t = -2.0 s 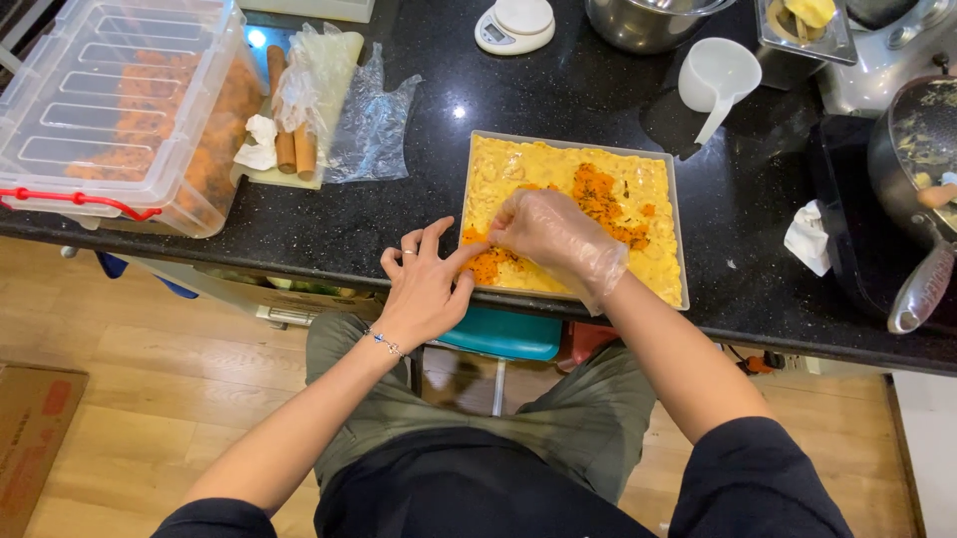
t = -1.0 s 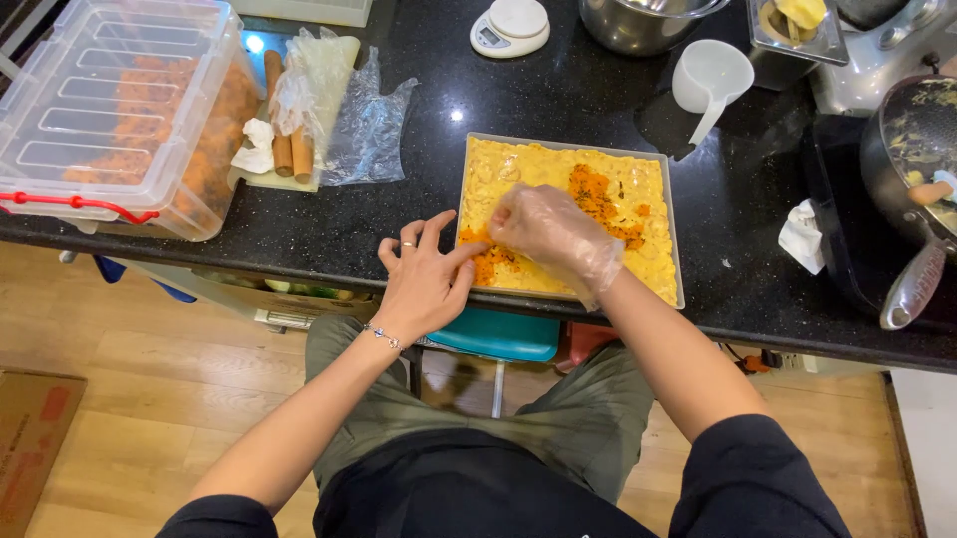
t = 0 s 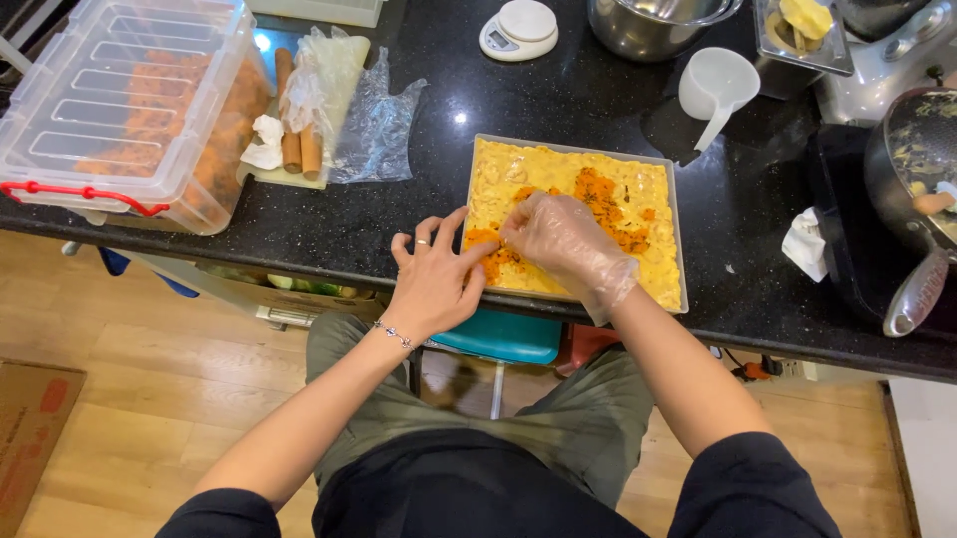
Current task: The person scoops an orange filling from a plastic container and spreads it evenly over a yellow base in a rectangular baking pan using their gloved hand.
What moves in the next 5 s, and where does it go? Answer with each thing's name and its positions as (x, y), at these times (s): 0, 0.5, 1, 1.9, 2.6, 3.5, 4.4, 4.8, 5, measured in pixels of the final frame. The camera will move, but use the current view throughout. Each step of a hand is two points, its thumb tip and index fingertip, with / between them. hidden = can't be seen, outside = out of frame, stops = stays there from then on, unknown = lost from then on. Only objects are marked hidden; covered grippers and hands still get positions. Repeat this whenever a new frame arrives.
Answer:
orange crumbly filling: (493, 251) (492, 250) (496, 250) (495, 243) (484, 242) (487, 244) (488, 240) stops
left hand: (475, 268)/(493, 248) (469, 273)/(489, 253) (463, 269)/(483, 246) (486, 269)/(503, 247) (451, 250)/(458, 222) (470, 251)/(471, 232) (482, 255)/(474, 229) (479, 246)/(474, 211) (478, 241)/(475, 211)
right hand: (497, 238)/(507, 241) (493, 239)/(504, 244) (509, 244)/(516, 248) (522, 237)/(523, 232) (488, 216)/(496, 222) (470, 220)/(482, 221) (477, 212)/(480, 214) (486, 203)/(484, 197) (482, 210)/(489, 204)

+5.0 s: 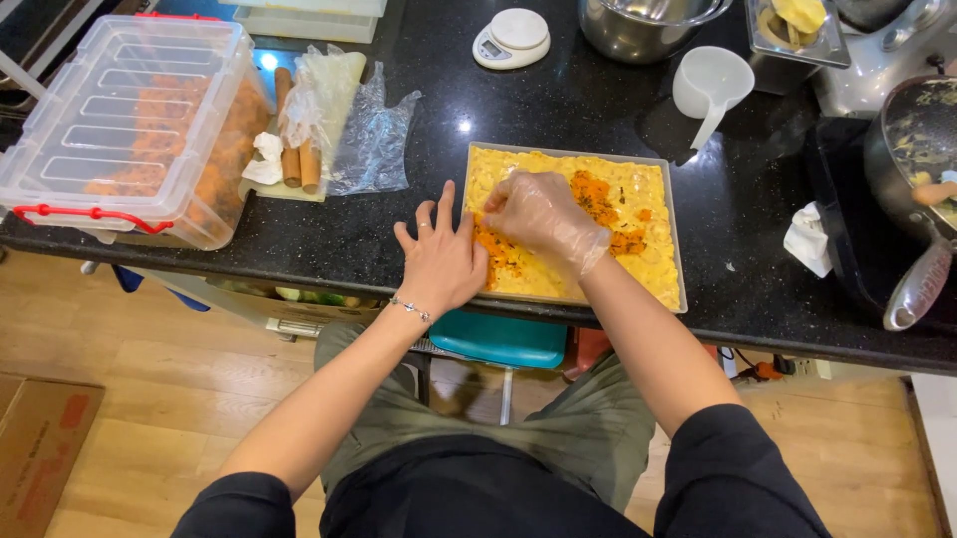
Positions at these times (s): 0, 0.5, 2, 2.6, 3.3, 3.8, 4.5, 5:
right hand: (477, 218)/(484, 212) (488, 223)/(498, 234) (514, 220)/(515, 219) (475, 204)/(482, 214) (474, 206)/(483, 207) (482, 214)/(487, 210) (480, 211)/(486, 204) (485, 218)/(491, 214)

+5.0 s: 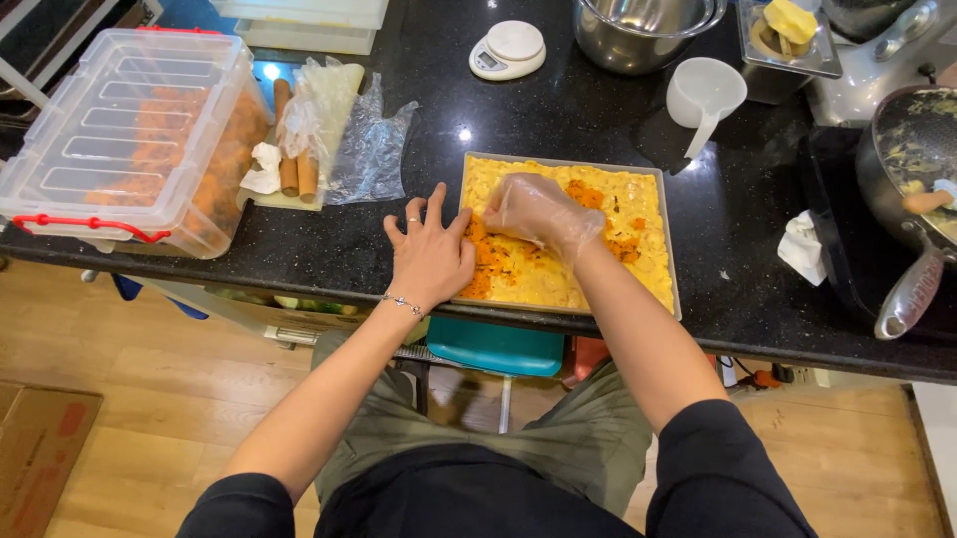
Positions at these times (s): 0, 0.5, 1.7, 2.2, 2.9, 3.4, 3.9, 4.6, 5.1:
orange crumbly filling: (483, 242) (485, 242) (484, 241) (485, 241) (480, 241) (486, 241) (488, 241) (486, 237) (301, 288)
left hand: (460, 244)/(466, 215) (458, 244)/(466, 223) (461, 231)/(468, 211) (456, 239)/(474, 218) (450, 240)/(470, 230) (455, 243)/(475, 222) (459, 250)/(482, 232) (465, 247)/(489, 234) (270, 290)/(288, 283)
right hand: (480, 226)/(486, 222) (494, 232)/(505, 228) (475, 217)/(482, 212) (479, 219)/(490, 215) (475, 216)/(481, 211) (492, 222)/(497, 229) (508, 223)/(521, 232) (489, 219)/(500, 217) (316, 246)/(326, 257)

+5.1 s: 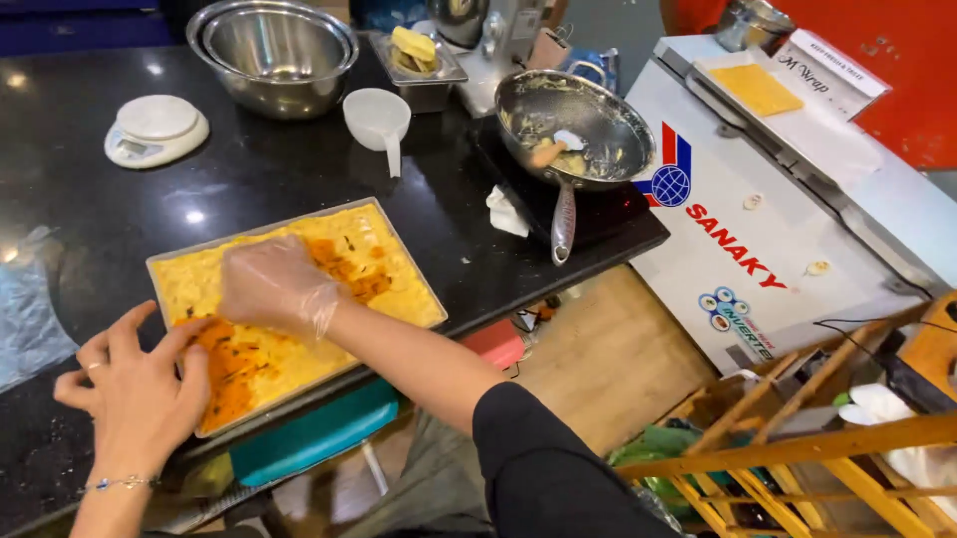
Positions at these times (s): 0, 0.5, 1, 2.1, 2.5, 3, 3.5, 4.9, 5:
orange crumbly filling: (227, 344) (405, 262) (417, 261) (420, 252) (408, 255) (420, 255) (419, 254) (423, 245) (422, 245)
left hand: (192, 351)/(214, 339) (378, 277)/(395, 252) (391, 267)/(410, 247) (390, 265)/(408, 244) (385, 263)/(393, 253) (396, 264)/(403, 238) stops
right hand: (241, 298)/(252, 308) (415, 242)/(429, 243) (418, 241)/(427, 242) (414, 224)/(421, 226) (393, 231)/(395, 228) (447, 255)/(454, 239) (431, 226)/(427, 216) (395, 231)/(409, 214) (396, 224)/(409, 209)

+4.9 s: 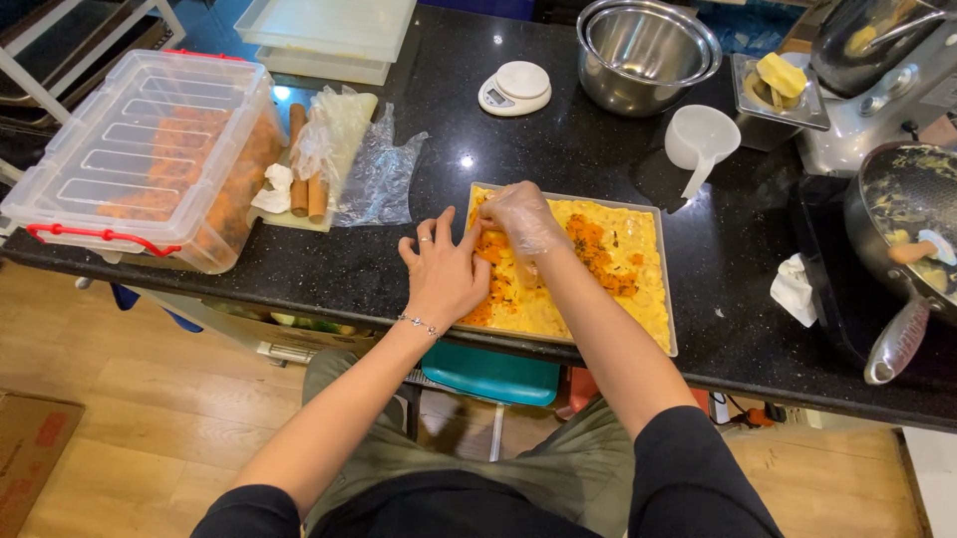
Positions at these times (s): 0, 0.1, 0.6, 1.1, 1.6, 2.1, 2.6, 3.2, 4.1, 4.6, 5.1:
orange crumbly filling: (492, 244) (491, 243) (488, 239) (491, 236) (493, 240) (494, 239) (495, 244) (494, 238) (500, 234) (495, 215) (493, 217)
left hand: (473, 260)/(477, 228) (475, 260)/(476, 228) (478, 257)/(471, 227) (478, 264)/(472, 226) (475, 255)/(478, 232) (475, 248)/(475, 227) (473, 255)/(478, 233) (481, 253)/(477, 231) (484, 233)/(477, 220) (487, 232)/(477, 213) (486, 232)/(478, 206)
right hand: (467, 226)/(483, 211) (470, 219)/(484, 207) (469, 218)/(480, 205) (477, 213)/(487, 198) (481, 222)/(497, 209) (479, 228)/(500, 214) (504, 226)/(527, 219) (483, 222)/(503, 210) (480, 203)/(494, 197) (469, 195)/(474, 194) (474, 198)/(482, 188)

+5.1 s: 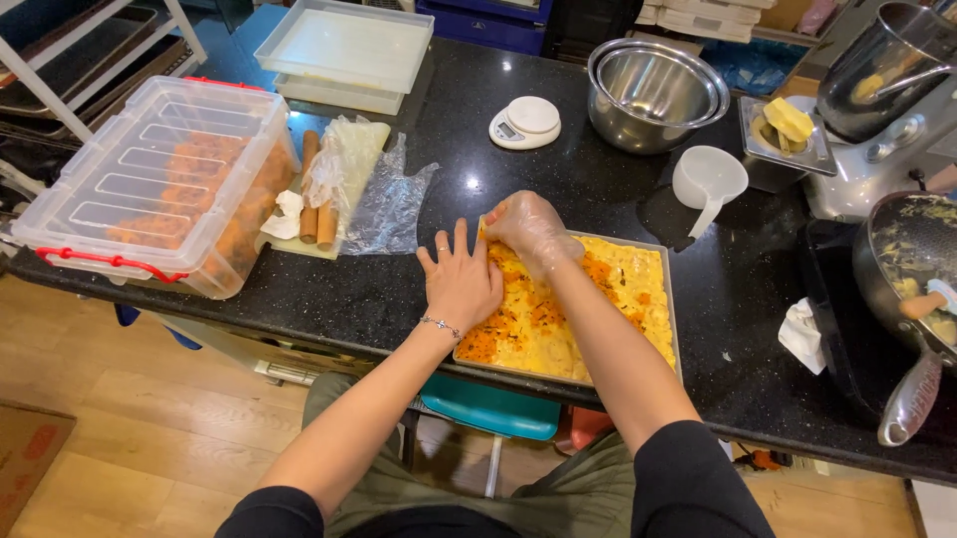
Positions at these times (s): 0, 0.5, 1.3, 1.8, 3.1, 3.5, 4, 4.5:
left hand: (492, 268)/(485, 241) (496, 266)/(485, 236) (488, 261)/(485, 230) (500, 255)/(488, 224) (475, 247)/(485, 232) (479, 259)/(487, 244) (483, 256)/(487, 234) (486, 268)/(486, 244)
right hand: (482, 233)/(490, 223) (479, 226)/(488, 215) (489, 219)/(498, 211) (487, 218)/(497, 214) (498, 239)/(509, 236) (492, 229)/(498, 230) stops

